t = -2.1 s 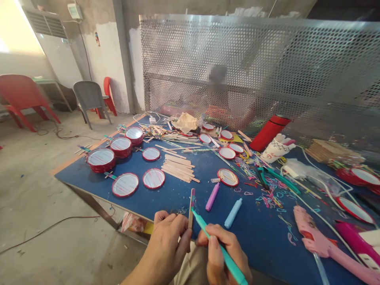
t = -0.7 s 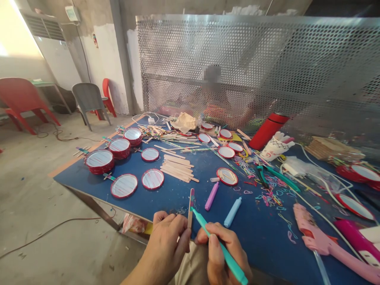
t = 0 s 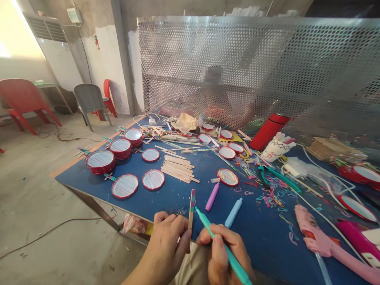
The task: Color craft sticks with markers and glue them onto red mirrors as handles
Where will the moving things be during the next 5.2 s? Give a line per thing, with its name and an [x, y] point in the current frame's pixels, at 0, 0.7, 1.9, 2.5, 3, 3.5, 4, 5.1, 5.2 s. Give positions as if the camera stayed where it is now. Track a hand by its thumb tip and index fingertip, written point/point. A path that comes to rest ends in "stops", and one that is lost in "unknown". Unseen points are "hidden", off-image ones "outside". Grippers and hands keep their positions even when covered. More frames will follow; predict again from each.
colored craft stick: [192, 208] [191, 209] [191, 209] [191, 209] [191, 208] [190, 208] [190, 209] [175, 190] [174, 188]
green marker: [223, 248] [217, 245] [220, 246] [219, 247] [220, 243] [216, 247] [215, 246] hidden hidden
purple marker: [212, 197] [212, 197] [212, 197] [212, 197] [212, 197] [212, 197] [212, 197] [209, 194] [214, 187]
left hand: [185, 226]/[186, 243] [185, 225]/[186, 244] [186, 226]/[187, 242] [186, 226]/[186, 242] [184, 227]/[185, 242] [185, 224]/[185, 242] [184, 224]/[185, 243] [180, 198]/[173, 206] [179, 198]/[172, 205]
right hand: [216, 234]/[209, 227] [211, 233]/[205, 227] [215, 234]/[207, 229] [212, 233]/[205, 229] [215, 234]/[209, 227] [211, 236]/[203, 232] [210, 235]/[203, 230] [210, 194]/[219, 182] [209, 194]/[209, 184]

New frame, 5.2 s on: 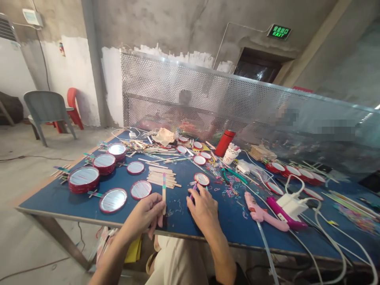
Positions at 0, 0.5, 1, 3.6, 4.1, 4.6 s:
colored craft stick: [164, 194] [166, 198] [181, 204] stops
purple marker: [194, 190] [209, 200] stops
left hand: [169, 201]/[162, 210] [170, 204]/[165, 214] [167, 211]/[169, 220] [184, 263]/[185, 227] [185, 271]/[185, 227] [184, 265]/[187, 224]
right hand: [190, 197]/[189, 189] [191, 201]/[189, 201] [182, 213]/[181, 214] unknown

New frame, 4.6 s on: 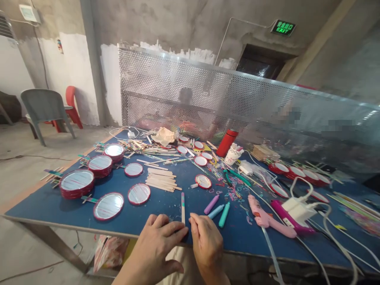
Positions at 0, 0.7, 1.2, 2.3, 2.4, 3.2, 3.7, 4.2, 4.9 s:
pink glue gun: [265, 219] [261, 211] [268, 210] [209, 227] [208, 226] [209, 222] [209, 223] stops
left hand: [186, 276]/[188, 230] [176, 240]/[185, 226] [178, 253]/[186, 227] [190, 269]/[188, 235] stops
right hand: [193, 217]/[188, 214] [280, 226]/[270, 209] [269, 219]/[264, 206] [205, 231]/[206, 239] [204, 230]/[206, 239] [203, 226]/[209, 242] [204, 227]/[211, 243] [204, 230]/[212, 247] [203, 228]/[211, 242]

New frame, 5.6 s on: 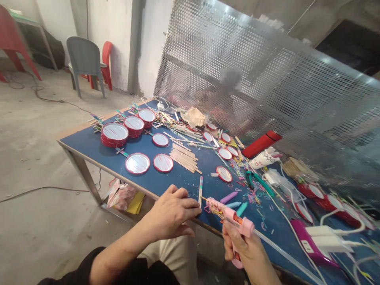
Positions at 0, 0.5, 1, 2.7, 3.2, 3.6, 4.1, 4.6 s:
pink glue gun: [231, 218] [229, 212] [232, 221] [234, 233] [234, 235] stops
right hand: [224, 219]/[223, 236] [220, 213]/[220, 227] [223, 220]/[224, 238] [223, 231]/[226, 249] unknown

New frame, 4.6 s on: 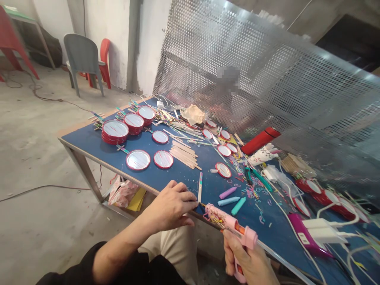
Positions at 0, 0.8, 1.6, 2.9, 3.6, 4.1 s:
pink glue gun: [233, 226] [233, 216] [284, 219] [277, 217] [275, 215] [275, 215]
left hand: [198, 227]/[198, 207] [198, 227]/[197, 208] [192, 214]/[199, 203] [191, 195]/[189, 206] [196, 216]/[173, 216] [198, 217]/[175, 216]
right hand: [221, 226]/[226, 249] [223, 216]/[222, 234] [364, 212]/[356, 207] [274, 211]/[272, 214] [195, 169]/[194, 172] [167, 168]/[166, 168]

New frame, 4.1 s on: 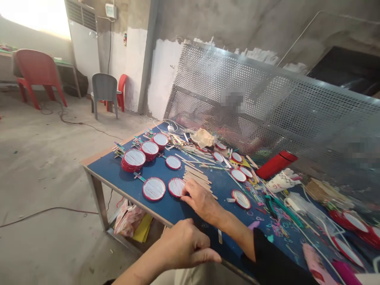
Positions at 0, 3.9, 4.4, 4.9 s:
red-rimmed round mirror: [178, 188] [226, 226] stops
left hand: [227, 265]/[197, 258] [210, 238]/[215, 231] [209, 235]/[223, 221] [205, 235]/[222, 227]

